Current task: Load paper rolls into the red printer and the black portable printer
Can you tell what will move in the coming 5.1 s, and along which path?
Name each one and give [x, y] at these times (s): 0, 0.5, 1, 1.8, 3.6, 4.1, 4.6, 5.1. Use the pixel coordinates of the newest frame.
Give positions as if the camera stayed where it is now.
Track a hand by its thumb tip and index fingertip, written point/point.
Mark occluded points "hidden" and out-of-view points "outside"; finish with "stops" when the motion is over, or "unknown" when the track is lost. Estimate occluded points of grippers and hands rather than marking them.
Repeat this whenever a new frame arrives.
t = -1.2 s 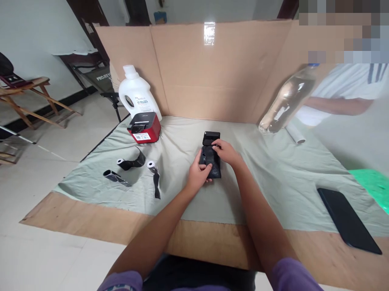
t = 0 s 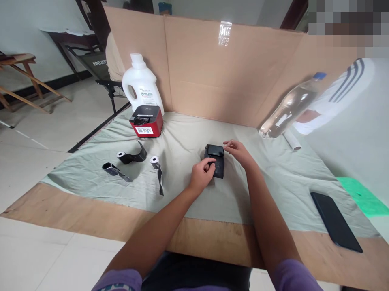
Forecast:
black portable printer: [215, 161] [215, 162] [216, 161] [215, 161] [285, 152] [281, 150] stops
red printer with black lid: [146, 122] [146, 122] [146, 122] [146, 122] [146, 122] [146, 122] [152, 121] [221, 149]
left hand: [213, 164]/[216, 161] [205, 158]/[205, 149] [203, 161]/[209, 150] [202, 157]/[207, 150] [275, 148]/[270, 146] [139, 104]/[139, 103] [142, 117]/[144, 110] [210, 151]/[207, 134]
right hand: [223, 148]/[226, 150] [222, 153]/[220, 149] [229, 158]/[224, 149] [228, 161]/[223, 151] [305, 150]/[287, 151] [219, 134]/[218, 127] [152, 133]/[161, 113] [216, 166]/[236, 145]

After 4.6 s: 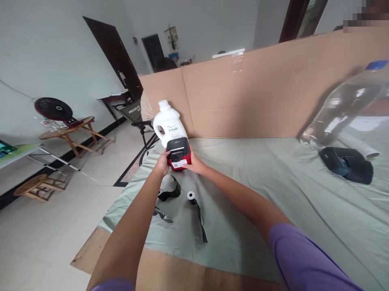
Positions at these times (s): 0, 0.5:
red printer with black lid: [179, 154] [263, 176]
left hand: [170, 152]/[172, 145] [252, 182]/[242, 162]
right hand: [181, 166]/[187, 144] [264, 200]/[281, 169]

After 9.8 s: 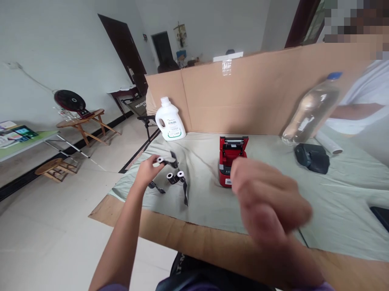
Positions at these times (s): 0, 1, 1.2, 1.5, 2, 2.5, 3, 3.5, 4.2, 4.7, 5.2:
black paper roll with white core: [160, 162] [232, 163] [236, 159] [235, 161] [232, 165] [234, 165] [232, 166] hidden hidden hidden hidden
left hand: [170, 159]/[169, 153] [240, 170]/[227, 158] [243, 176]/[234, 161] [241, 176]/[241, 174] [241, 174]/[238, 175] [240, 175]/[238, 175] [237, 176]/[236, 176] [231, 176]/[229, 169] [220, 167]/[224, 163] stops
right hand: [236, 173]/[246, 197] [242, 160]/[236, 158] [245, 156]/[240, 152] [243, 159]/[239, 155] [239, 161]/[235, 158] [235, 159]/[234, 159] [246, 138]/[244, 142] [246, 161]/[246, 152] stops

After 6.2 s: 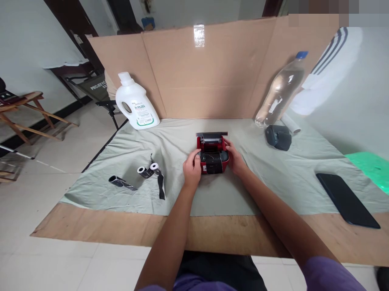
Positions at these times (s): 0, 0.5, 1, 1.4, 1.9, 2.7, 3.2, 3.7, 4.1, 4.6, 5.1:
black portable printer: [278, 137] [278, 137] [278, 137] [278, 137] [278, 137] [278, 137] [278, 137] [278, 137] [276, 138] [238, 147] [210, 156]
red printer with black lid: [213, 154] [212, 150] [212, 152] [213, 153] [213, 153] [145, 133] stops
left hand: [196, 156]/[201, 150] [198, 154]/[199, 146] [200, 153]/[204, 148] [201, 155]/[202, 147] [200, 156]/[198, 147] [132, 132]/[135, 127] [133, 133]/[135, 129] [171, 154]/[174, 148] [233, 213]/[238, 195] [234, 217]/[238, 196] [233, 217]/[237, 198]
right hand: [225, 146]/[221, 139] [228, 134]/[226, 126] [225, 147]/[224, 141] [224, 145]/[222, 137] [224, 156]/[219, 145] [149, 139]/[148, 126] unknown

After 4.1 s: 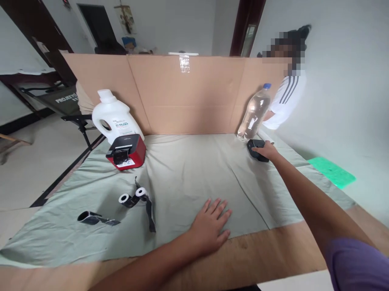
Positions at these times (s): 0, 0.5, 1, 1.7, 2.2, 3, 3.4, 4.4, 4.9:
black portable printer: [258, 150] [227, 162] [201, 174] [205, 175] stops
left hand: [232, 234]/[234, 212] [234, 239]/[234, 213] [233, 239]/[233, 216] [220, 209]/[221, 213] [188, 167]/[184, 158] [195, 170]/[195, 160] [195, 170]/[195, 161] [194, 167]/[196, 162] [194, 170]/[198, 162]
right hand: [253, 149]/[265, 143] [219, 161]/[231, 146] [196, 178]/[207, 157] [212, 160]/[208, 157] [213, 160]/[208, 158] [213, 159]/[209, 157] [213, 159]/[209, 157] [213, 159]/[209, 156] [213, 159]/[214, 152]

